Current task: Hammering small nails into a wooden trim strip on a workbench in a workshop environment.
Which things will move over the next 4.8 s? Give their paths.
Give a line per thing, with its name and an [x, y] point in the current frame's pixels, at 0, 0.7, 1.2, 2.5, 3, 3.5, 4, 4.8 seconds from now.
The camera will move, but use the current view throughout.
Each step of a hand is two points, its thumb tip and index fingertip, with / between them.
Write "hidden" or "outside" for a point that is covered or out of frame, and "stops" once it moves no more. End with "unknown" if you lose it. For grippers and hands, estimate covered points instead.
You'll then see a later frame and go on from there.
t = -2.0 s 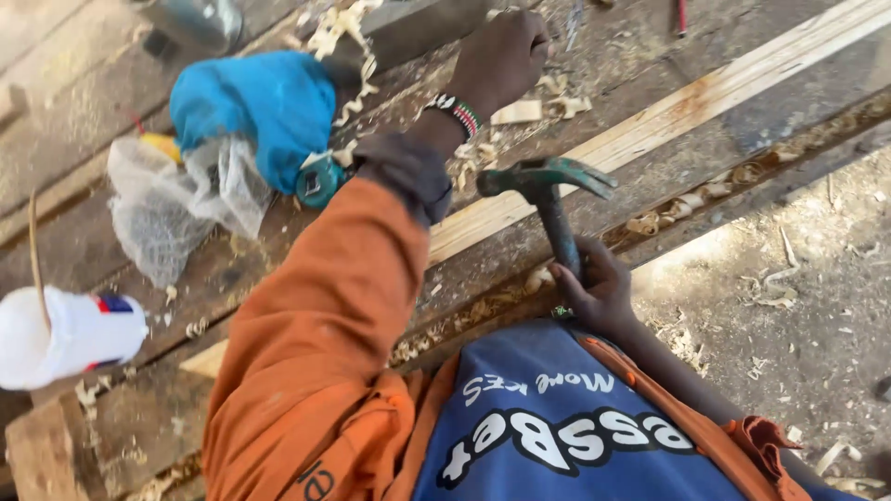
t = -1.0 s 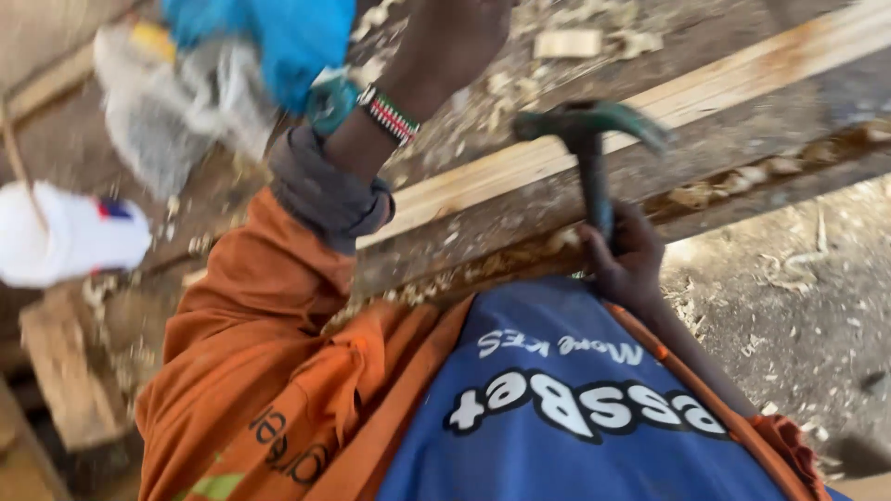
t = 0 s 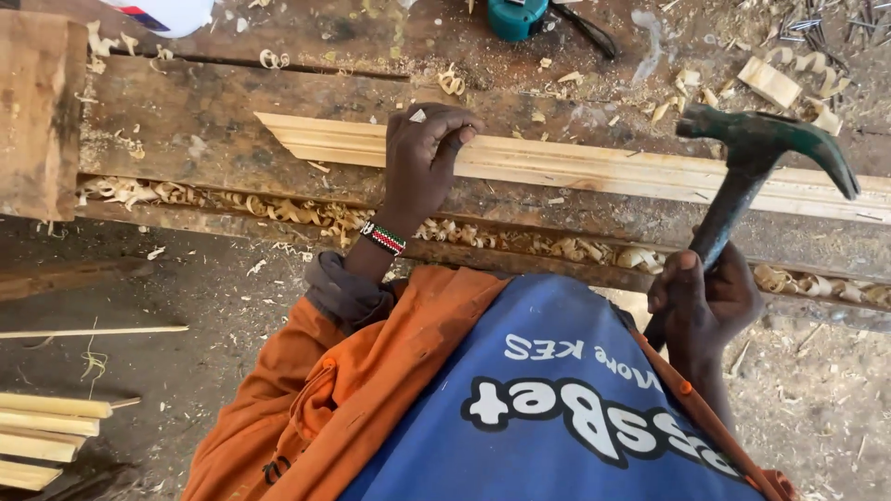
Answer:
green claw hammer: [738, 184] [564, 144] [546, 145] [768, 211] [751, 217] [741, 214] [776, 199] [755, 210]
small nail: hidden hidden hidden hidden hidden [815, 21] [646, 74] [387, 154]
left hand: [469, 128]/[479, 125] [478, 133]/[476, 126] [476, 135]/[478, 132] [659, 49]/[655, 38] [807, 26]/[831, 31] [847, 7]/[849, 12] unknown
right hand: [686, 250]/[681, 254] [604, 238]/[612, 186] [589, 230]/[590, 182] [708, 266]/[712, 284] [704, 266]/[708, 273] [700, 262]/[704, 276] [708, 258]/[703, 284] [710, 246]/[700, 269]

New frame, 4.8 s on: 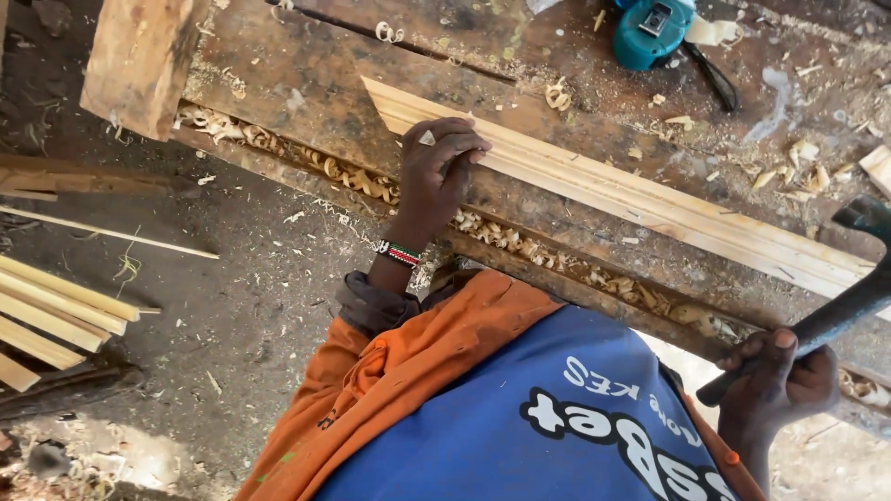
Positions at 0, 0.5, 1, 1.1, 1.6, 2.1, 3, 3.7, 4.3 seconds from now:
green claw hammer: [852, 303] [853, 279] [603, 191] [583, 183] [563, 196] [657, 207] [822, 295] [841, 296] [819, 281]
left hand: [476, 149]/[486, 144] [482, 153]/[491, 145] [489, 154]/[493, 150] [484, 156]/[496, 146] [479, 156]/[496, 146] [488, 153]/[496, 146] [697, 190]/[697, 175] outside outside
right hand: [791, 326]/[769, 345] [775, 327]/[755, 343] [615, 285]/[637, 237] [601, 282]/[620, 232] [587, 283]/[599, 243] [630, 293]/[662, 253] [751, 336]/[756, 342] [768, 339]/[764, 339] [758, 331]/[757, 327]

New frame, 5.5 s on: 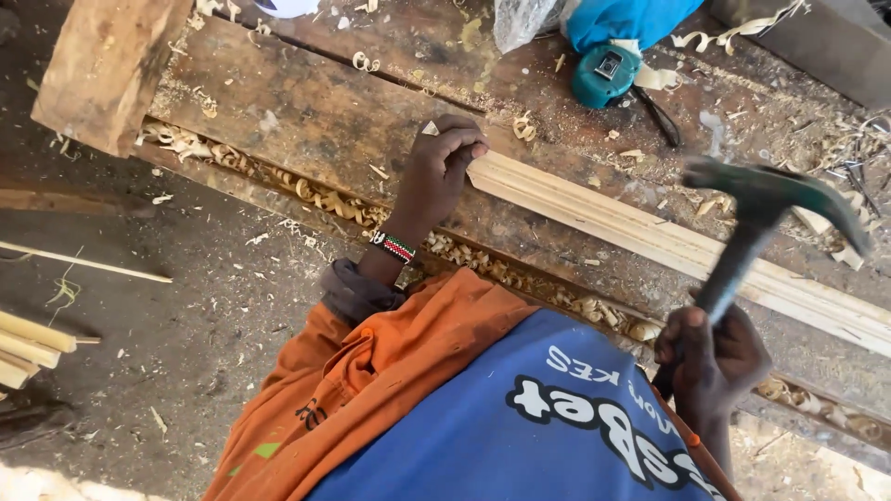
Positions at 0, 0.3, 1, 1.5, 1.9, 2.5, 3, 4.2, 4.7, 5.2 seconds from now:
green claw hammer: [748, 239] [617, 181] [567, 153] [563, 155] [552, 165] [826, 277] outside [882, 345] [810, 371] [793, 347]
small nail: hidden hidden hidden hidden hidden hidden hidden hidden [552, 116] [507, 192]
left hand: [479, 145]/[486, 144] [484, 146]/[485, 143] [488, 152]/[488, 153] [494, 153]/[490, 152] [494, 151]/[492, 151] [449, 130]/[459, 111] [709, 161]/[713, 156] outside [553, 99]/[561, 92] [494, 188]/[506, 183]
right hand: [694, 315]/[679, 322] [619, 282]/[644, 228] [603, 251]/[605, 205] [603, 247]/[606, 203] [594, 246]/[594, 206] [752, 303]/[738, 330] [804, 356]/[785, 374] [768, 352]/[762, 368] [780, 353]/[762, 368] [748, 346]/[725, 368]

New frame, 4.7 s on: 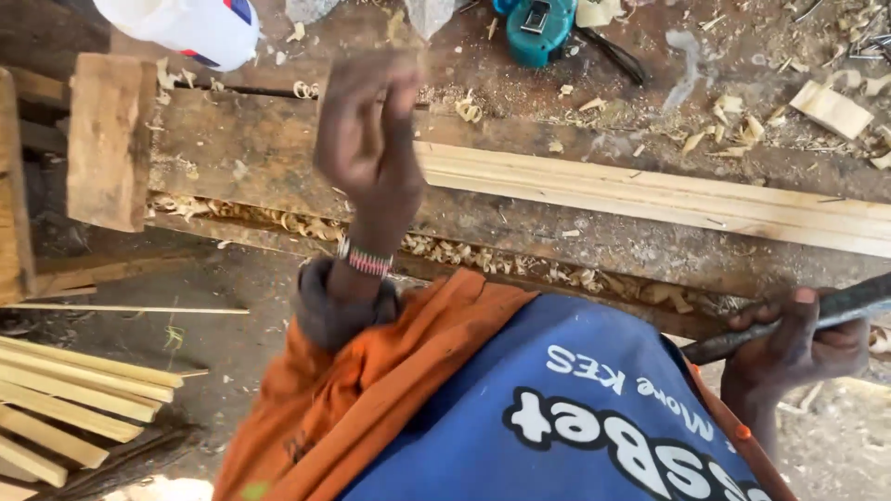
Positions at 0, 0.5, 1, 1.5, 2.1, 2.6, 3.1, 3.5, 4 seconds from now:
green claw hammer: [849, 302] [809, 281] [544, 199] [512, 203] [508, 200] [528, 207] [507, 193] [518, 190] [674, 114]
small nail: [419, 106] [454, 178] [460, 171] [456, 172] [457, 171] [457, 170] [452, 170] [458, 167] hidden
left hand: [414, 89]/[417, 79] [439, 178]/[451, 170] [446, 180]/[455, 163] [436, 179]/[450, 161] [435, 178]/[449, 163] [436, 181]/[452, 163] [442, 174]/[449, 161] [447, 172]/[454, 161] [437, 177]/[448, 167]
right hand: [807, 288]/[791, 307] [754, 288]/[737, 316] [569, 282]/[588, 225] [544, 286]/[557, 232] [539, 284]/[550, 236] [548, 287]/[556, 242] [545, 268]/[549, 224] [548, 266]/[558, 220] [701, 205]/[729, 148]

